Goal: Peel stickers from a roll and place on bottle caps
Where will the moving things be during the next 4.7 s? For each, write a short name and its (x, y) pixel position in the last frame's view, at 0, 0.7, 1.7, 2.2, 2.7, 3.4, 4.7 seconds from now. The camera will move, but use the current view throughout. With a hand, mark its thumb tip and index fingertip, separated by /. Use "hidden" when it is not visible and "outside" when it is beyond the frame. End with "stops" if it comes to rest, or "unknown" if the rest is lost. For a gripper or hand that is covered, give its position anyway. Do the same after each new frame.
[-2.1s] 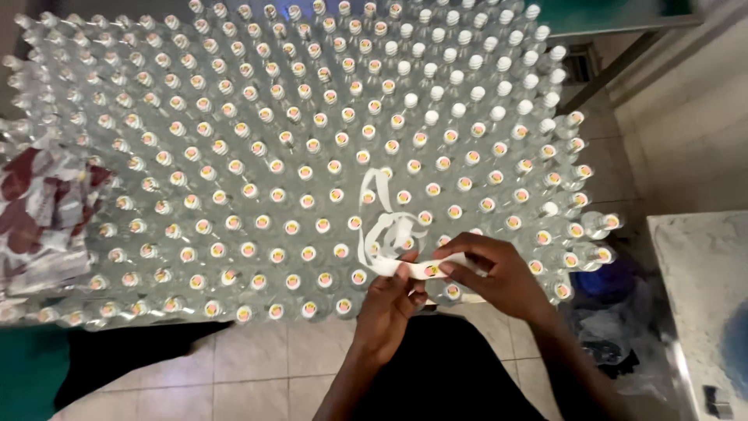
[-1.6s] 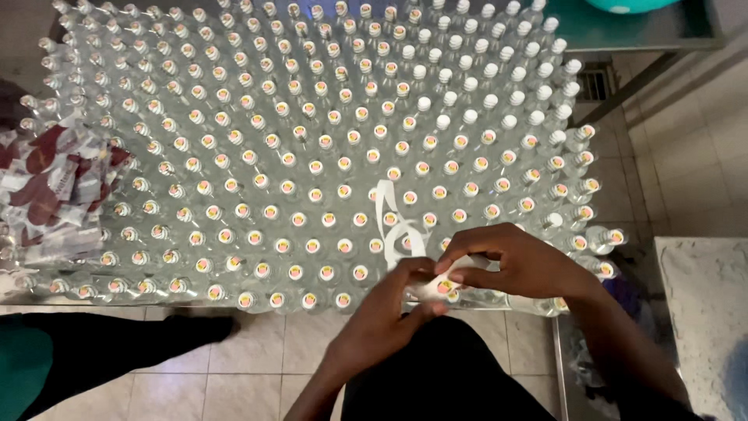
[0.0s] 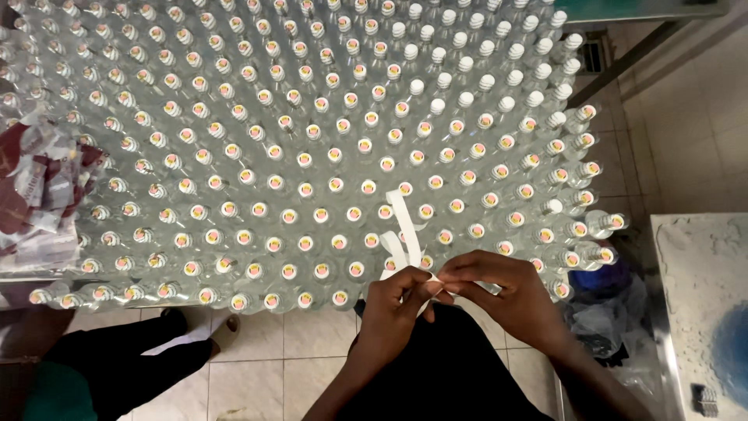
long white sticker backing strip: (408, 248) (407, 245) hidden hidden (314, 361) outside outside
round pink and yellow sticker: (435, 281) (454, 244) (445, 93) (439, 101) (416, 105) hidden hidden
right hand: (449, 286)/(443, 278) (459, 244)/(456, 241) (441, 96)/(442, 94) (440, 105)/(437, 102) (432, 147)/(426, 134) outside outside

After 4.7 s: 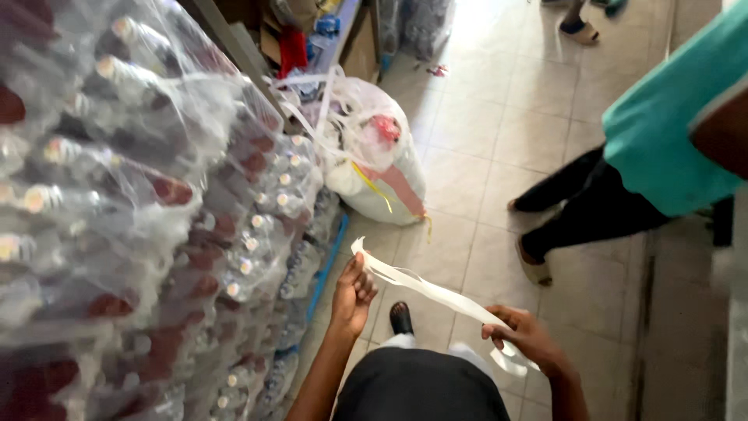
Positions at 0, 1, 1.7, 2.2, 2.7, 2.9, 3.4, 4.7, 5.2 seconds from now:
long white sticker backing strip: (442, 296) (261, 30) (288, 80) (288, 80) (288, 80) (288, 80) (288, 80) hidden hidden
short folded sticker strip: hidden hidden hidden hidden hidden outside (401, 85) outside outside
left hand: (360, 255)/(368, 256) (257, 24)/(231, 53) (328, 154)/(320, 162) (336, 145)/(334, 149) (330, 129)/(336, 135) (325, 98)/(332, 102) (416, 95)/(404, 96) outside outside
right hand: (483, 326)/(473, 321) (281, 54)/(275, 48) outside outside outside outside (410, 70)/(417, 61) outside outside

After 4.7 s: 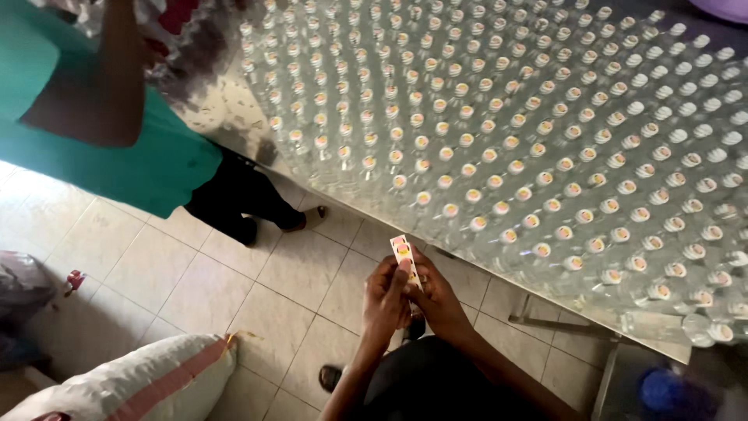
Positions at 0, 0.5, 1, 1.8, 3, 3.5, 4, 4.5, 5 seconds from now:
short folded sticker strip: (406, 261) (454, 211) (439, 191) (440, 194) hidden hidden (539, 243) (552, 188) (553, 212)
round pink and yellow sticker: (402, 249) (454, 207) (449, 188) (442, 196) (666, 93) (632, 101) stops
left hand: (406, 262)/(417, 262) (453, 212)/(457, 220) (440, 189)/(440, 197) (438, 193)/(443, 198) unknown
right hand: (403, 284)/(408, 246) (466, 238)/(474, 213) (451, 190)/(460, 186) (449, 199)/(445, 194) (677, 84)/(668, 93) (643, 96)/(643, 100) (643, 93)/(637, 98) (567, 184)/(558, 169) (565, 199)/(572, 191)

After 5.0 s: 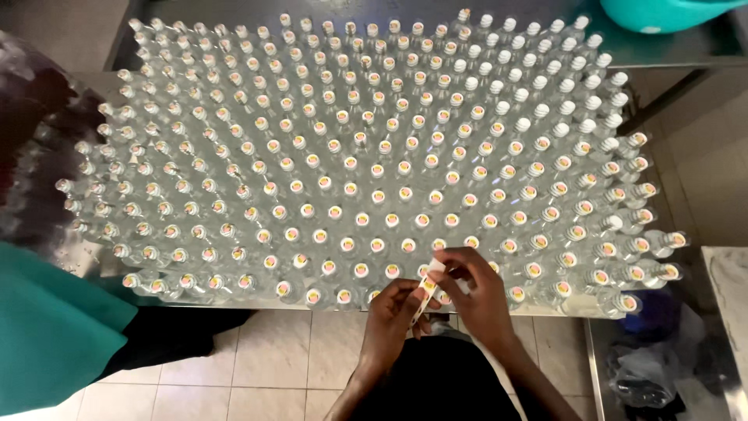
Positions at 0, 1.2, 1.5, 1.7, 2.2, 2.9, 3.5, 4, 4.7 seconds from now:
short folded sticker strip: (428, 288) (453, 270) (458, 263) (457, 260) (459, 259) (438, 247) (435, 272) (415, 297) (435, 310)
round pink and yellow sticker: (430, 282) (505, 223) (539, 129) (533, 116) (524, 125) stops
round pink and yellow sticker: hidden hidden hidden hidden hidden hidden (434, 271) (415, 290) (440, 301)
left hand: (421, 289)/(427, 292) (447, 277)/(452, 278) (452, 270)/(457, 273) (451, 264)/(456, 269) (453, 265)/(457, 269) (435, 252)/(436, 258) (424, 286)/(427, 288) (413, 299)/(418, 295) (434, 307)/(440, 311)
right hand: (433, 273)/(437, 259) (510, 225)/(505, 227) (541, 125)/(541, 131) (532, 115)/(537, 126) (525, 123)/(525, 126) (517, 155)/(508, 149) (441, 260)/(443, 230) (423, 298)/(418, 284) (443, 302)/(440, 306)

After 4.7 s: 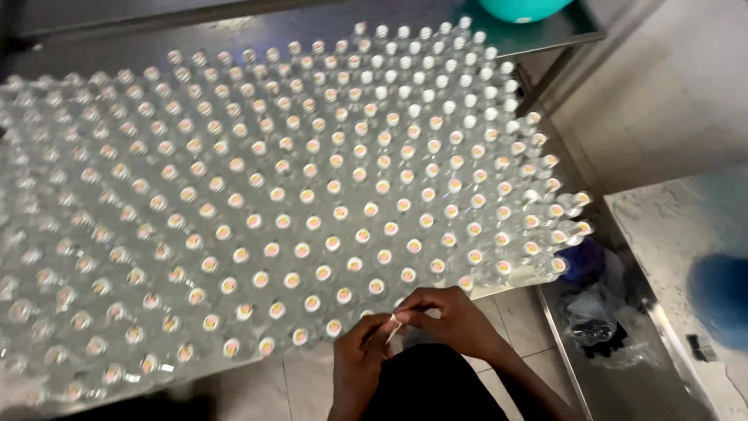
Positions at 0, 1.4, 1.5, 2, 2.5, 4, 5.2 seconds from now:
short folded sticker strip: (394, 325) (429, 269) (427, 270) (396, 259) (392, 273) (408, 282) (414, 271)
round pink and yellow sticker: (395, 317) (450, 107) (449, 108) (447, 103) stops
round pink and yellow sticker: hidden hidden hidden hidden (393, 278) (424, 189) (413, 113)
left hand: (392, 322)/(399, 324) (424, 280)/(431, 281) (422, 281)/(428, 282) (395, 270)/(399, 277) (383, 290)/(392, 289) (404, 292)/(410, 295) (411, 283)/(416, 282)
right hand: (399, 316)/(397, 320) (451, 105)/(451, 110) (451, 107)/(448, 109) (457, 135)/(461, 145) (396, 266)/(386, 237) (428, 186)/(424, 186) (412, 114)/(410, 113)

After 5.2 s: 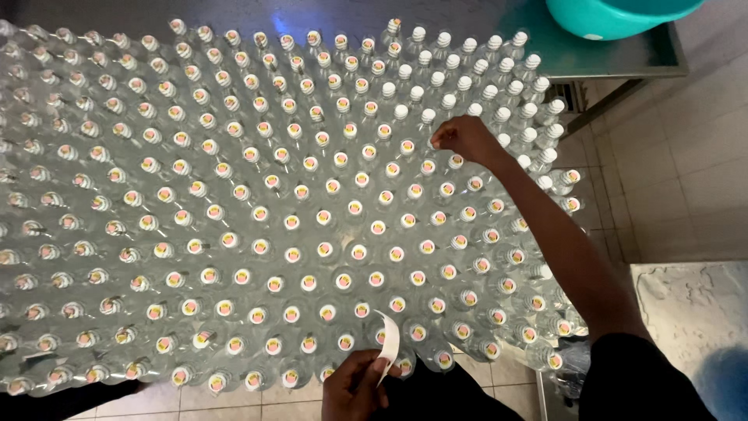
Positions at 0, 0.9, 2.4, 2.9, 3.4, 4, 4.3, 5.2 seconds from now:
short folded sticker strip: (389, 344) (333, 369) (354, 359) (350, 341) (360, 329) (353, 330) (333, 342) (302, 381)
round pink and yellow sticker: hidden (334, 375) (386, 332) (472, 132) (454, 125) (453, 127) (450, 129) hidden
left hand: (381, 360)/(389, 358) (330, 382)/(338, 385) (343, 386)/(352, 385) (347, 355)/(353, 354) (358, 347)/(363, 347) (350, 346)/(357, 347) (328, 361)/(338, 360) (291, 403)/(301, 397)
right hand: (434, 144)/(432, 142) (335, 367)/(331, 320) (394, 335)/(391, 337) (472, 131)/(474, 132) (458, 121)/(457, 124) (450, 126)/(452, 127) (455, 121)/(453, 126) (302, 379)/(310, 341)

